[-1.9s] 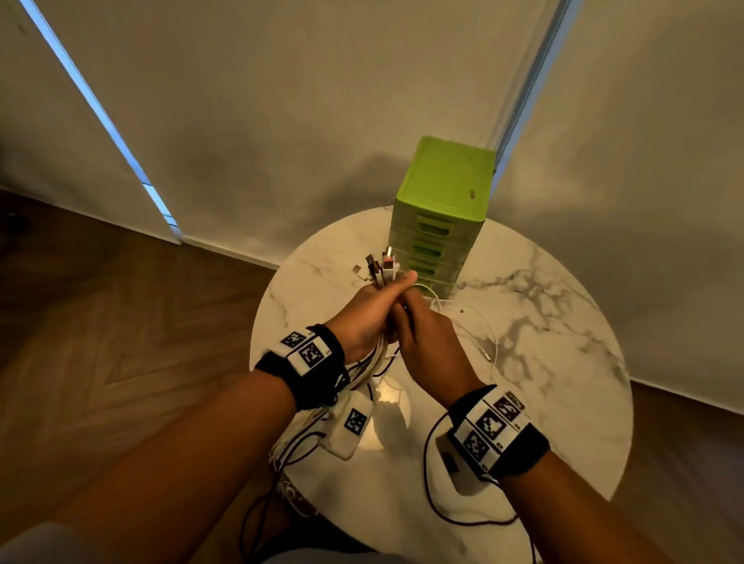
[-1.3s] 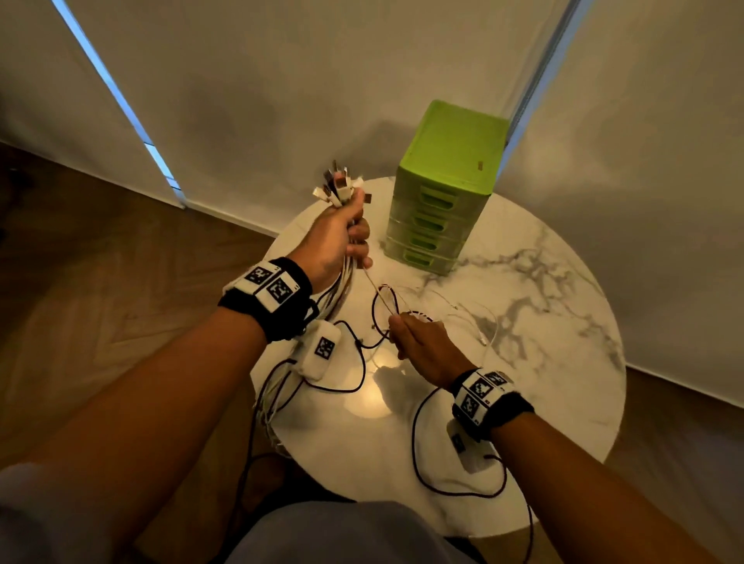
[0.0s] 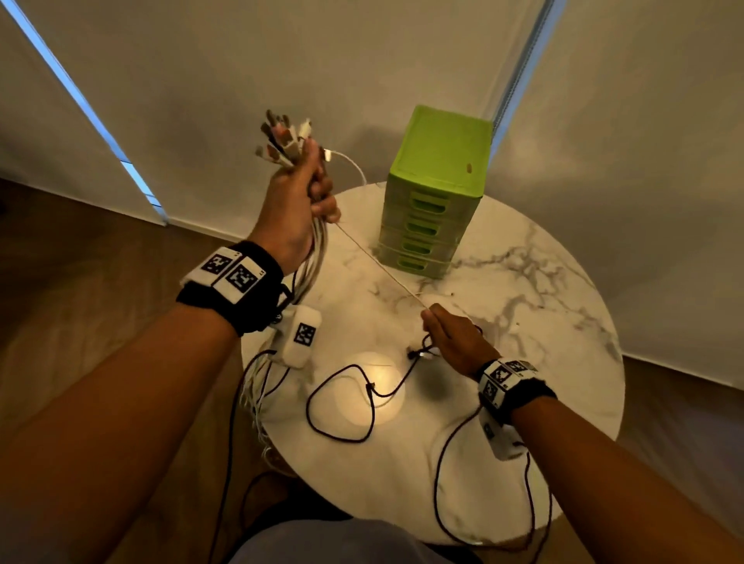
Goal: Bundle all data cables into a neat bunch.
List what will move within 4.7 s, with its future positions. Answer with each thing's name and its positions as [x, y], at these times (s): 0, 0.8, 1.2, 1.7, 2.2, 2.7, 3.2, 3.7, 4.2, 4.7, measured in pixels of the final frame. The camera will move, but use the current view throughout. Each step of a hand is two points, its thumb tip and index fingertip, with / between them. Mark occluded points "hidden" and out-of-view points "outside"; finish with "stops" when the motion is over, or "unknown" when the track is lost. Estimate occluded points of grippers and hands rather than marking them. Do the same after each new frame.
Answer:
bundle of data cables: [302, 192] [377, 243] [362, 226] [328, 212] [387, 248] [375, 222] [340, 226] [190, 245] [109, 281] [127, 296]
white data cable: [401, 285] [413, 257] [407, 265] [409, 260] [428, 274] [417, 284] [363, 256] [237, 259] [197, 305] [195, 324]
left hand: [314, 143]/[321, 177] [402, 219]/[416, 238] [382, 194]/[388, 208] [350, 168]/[353, 180] [428, 254]/[428, 249] [408, 212]/[409, 223] [377, 224]/[376, 229] [243, 227]/[224, 232] [103, 229]/[109, 236] [142, 277]/[129, 251]
right hand: [425, 313]/[426, 333] [399, 263]/[387, 266] [406, 294]/[415, 309] [436, 287]/[433, 303] [425, 266]/[415, 278] [409, 303]/[413, 319] [353, 270]/[360, 238] [250, 260]/[248, 267] [208, 337]/[211, 346] [212, 322]/[214, 303]

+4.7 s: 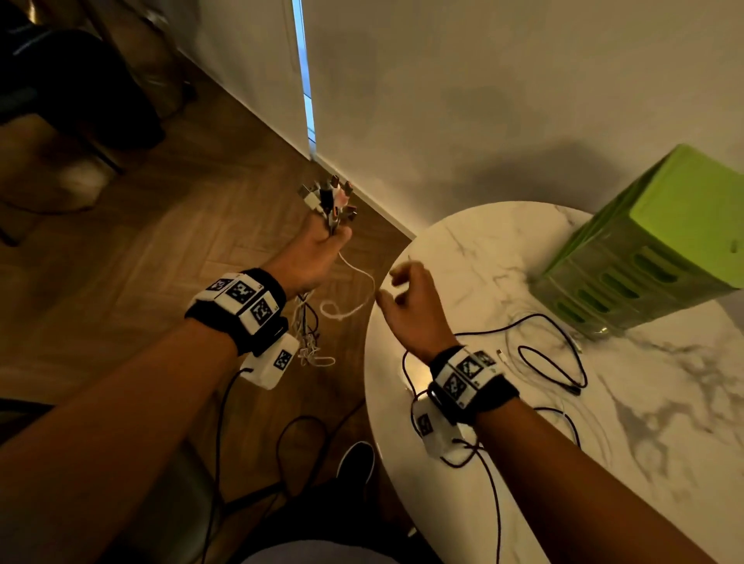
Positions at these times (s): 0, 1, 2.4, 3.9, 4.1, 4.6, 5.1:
bundle of data cables: [325, 238] [327, 270] [340, 251] [524, 277] [487, 290] [493, 329] [505, 311]
white data cable: [367, 288] [376, 270] hidden hidden hidden hidden hidden
left hand: [347, 227]/[342, 196] [352, 223]/[348, 249] [368, 222]/[379, 220] [440, 270]/[460, 278] [517, 260]/[535, 291] [554, 336]/[507, 369] [531, 296]/[515, 316]
right hand: [380, 292]/[389, 275] [359, 330]/[423, 256] [333, 257]/[320, 257] [515, 268]/[525, 277] [480, 320]/[493, 315] [401, 366]/[418, 378] [472, 394]/[482, 365]

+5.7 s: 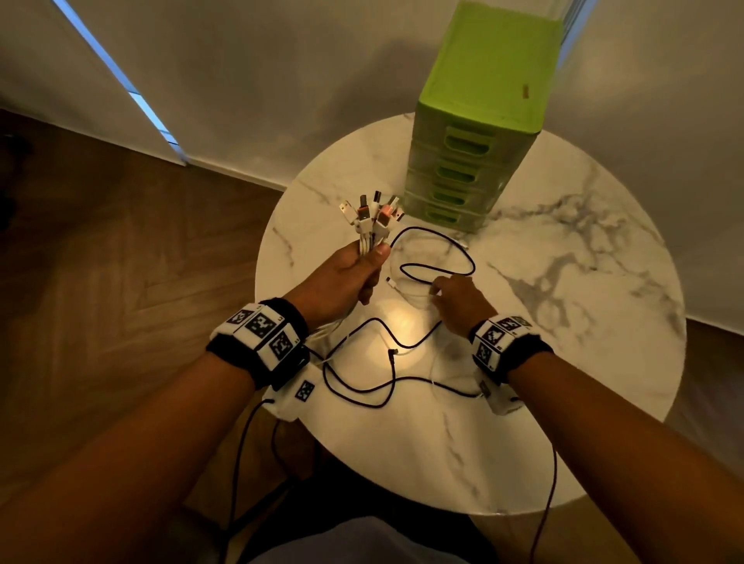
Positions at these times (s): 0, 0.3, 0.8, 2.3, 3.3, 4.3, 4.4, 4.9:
bundle of data cables: [366, 250] [355, 237] [377, 239] [269, 169] [314, 178] [29, 230] [15, 255] [85, 318]
white data cable: [432, 297] [454, 259] [402, 286] [329, 310] [348, 193] [140, 231] [114, 254] [159, 431]
left hand: [383, 244]/[375, 269] [371, 234]/[369, 251] [394, 222]/[400, 253] [268, 110]/[290, 141] [345, 170]/[341, 194] [49, 172]/[93, 195] [40, 202]/[72, 217] [103, 294]/[124, 301]
right hand: [436, 297]/[435, 290] [463, 229]/[458, 236] [397, 278]/[397, 288] [354, 306]/[367, 338] [373, 196]/[373, 213] [235, 274]/[236, 269] [212, 289]/[211, 280] [250, 399]/[257, 394]

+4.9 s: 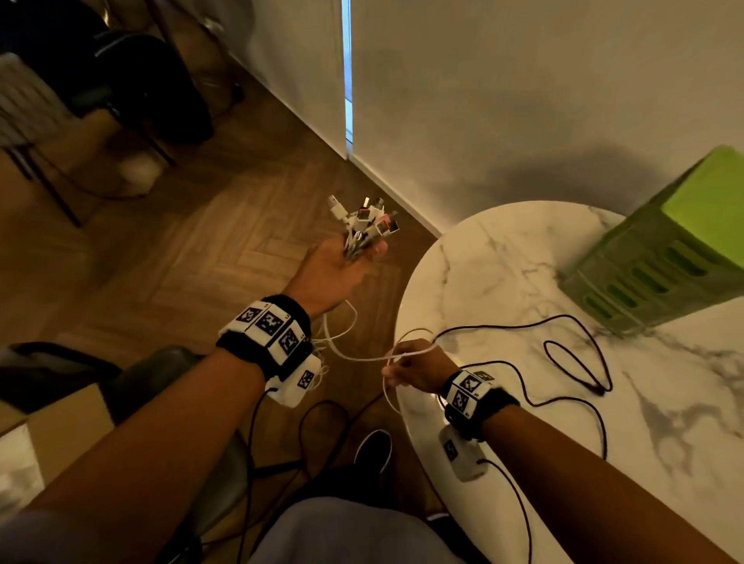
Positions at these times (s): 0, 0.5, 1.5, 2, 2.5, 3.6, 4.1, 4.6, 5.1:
bundle of data cables: [355, 250] [342, 251] [319, 226] [349, 214] [415, 232] [497, 221] [495, 284] [501, 287] [534, 288]
white data cable: [370, 357] [368, 338] [355, 296] hidden hidden hidden hidden hidden hidden
left hand: [383, 241]/[378, 251] [372, 199]/[369, 231] [342, 170]/[334, 208] [377, 170]/[371, 199] [424, 323]/[431, 301] [404, 313]/[400, 289] [534, 260]/[535, 296] [546, 261]/[520, 279] [560, 286]/[536, 295]
right hand: [382, 372]/[388, 371] [362, 278]/[364, 277] [380, 301]/[372, 282] [340, 230]/[330, 215] [400, 237]/[416, 249] [486, 213]/[507, 224] [474, 323]/[490, 324] [445, 350]/[458, 327] [562, 336]/[569, 343]

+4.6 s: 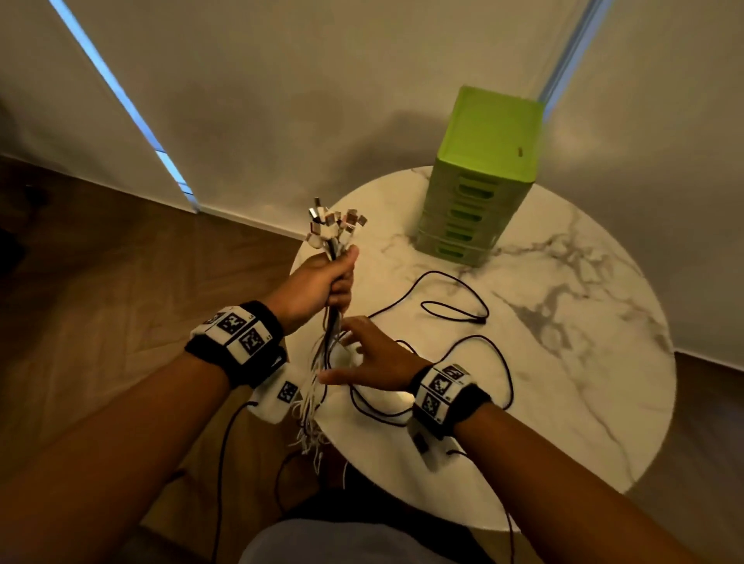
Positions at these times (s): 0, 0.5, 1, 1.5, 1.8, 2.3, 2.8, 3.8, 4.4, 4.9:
bundle of data cables: [331, 291] [365, 274] [358, 272] [371, 278] [383, 287] [371, 305] [357, 304] [321, 270] [330, 257] [334, 256]
black data cable: [436, 343] [436, 343] [414, 350] [436, 301] [435, 306] [426, 316] [417, 314] [414, 341] [400, 338] [421, 333]
left hand: [357, 249]/[342, 276] [385, 262]/[368, 280] [379, 266]/[367, 282] [389, 267]/[388, 284] [399, 274]/[390, 294] [393, 292]/[380, 316] [365, 269]/[369, 293] [330, 217]/[332, 255] [338, 221]/[353, 248] [353, 230]/[354, 253]
right hand: [320, 371]/[330, 338] [425, 295]/[437, 296] [414, 351]/[431, 359] [451, 278]/[440, 287] [467, 282]/[450, 289] [455, 401]/[465, 413] [432, 287]/[416, 292] [418, 362]/[425, 381] [365, 300]/[366, 329] [417, 301]/[426, 323]

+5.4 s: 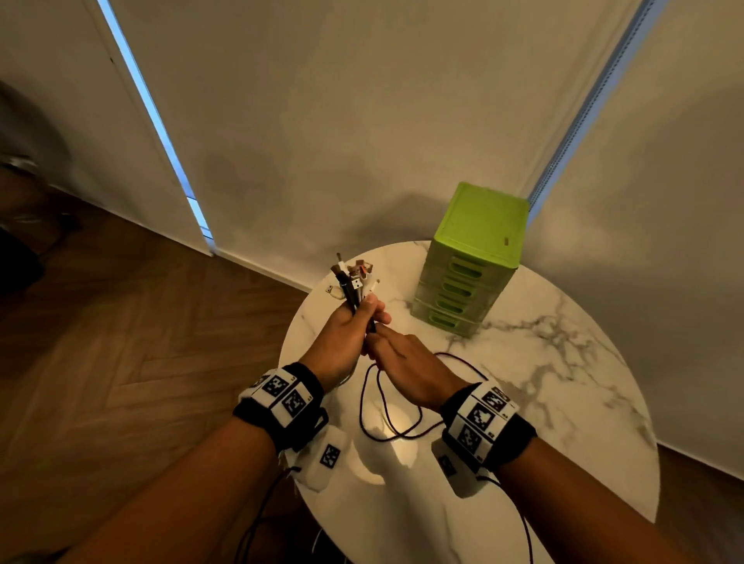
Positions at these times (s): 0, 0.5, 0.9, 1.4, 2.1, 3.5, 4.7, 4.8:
bundle of data cables: [356, 308] [313, 282] [364, 310] [344, 285] [375, 309] [365, 297] stops
black data cable: [393, 390] [401, 414] [432, 406] [383, 417] [438, 345] [413, 362] [442, 389] [455, 391]
left hand: [369, 293]/[386, 311] [326, 246]/[336, 264] [379, 300]/[387, 321] [358, 266]/[374, 275] [389, 304]/[399, 326] [388, 296]/[376, 322] [393, 304]/[391, 317] [391, 297]/[388, 311]
right hand: [372, 334]/[358, 347] [397, 391]/[410, 422] [417, 309]/[412, 330] [371, 341]/[376, 367] [416, 311]/[414, 334] [424, 355]/[417, 354] [451, 405]/[448, 414] [466, 417]/[461, 428]

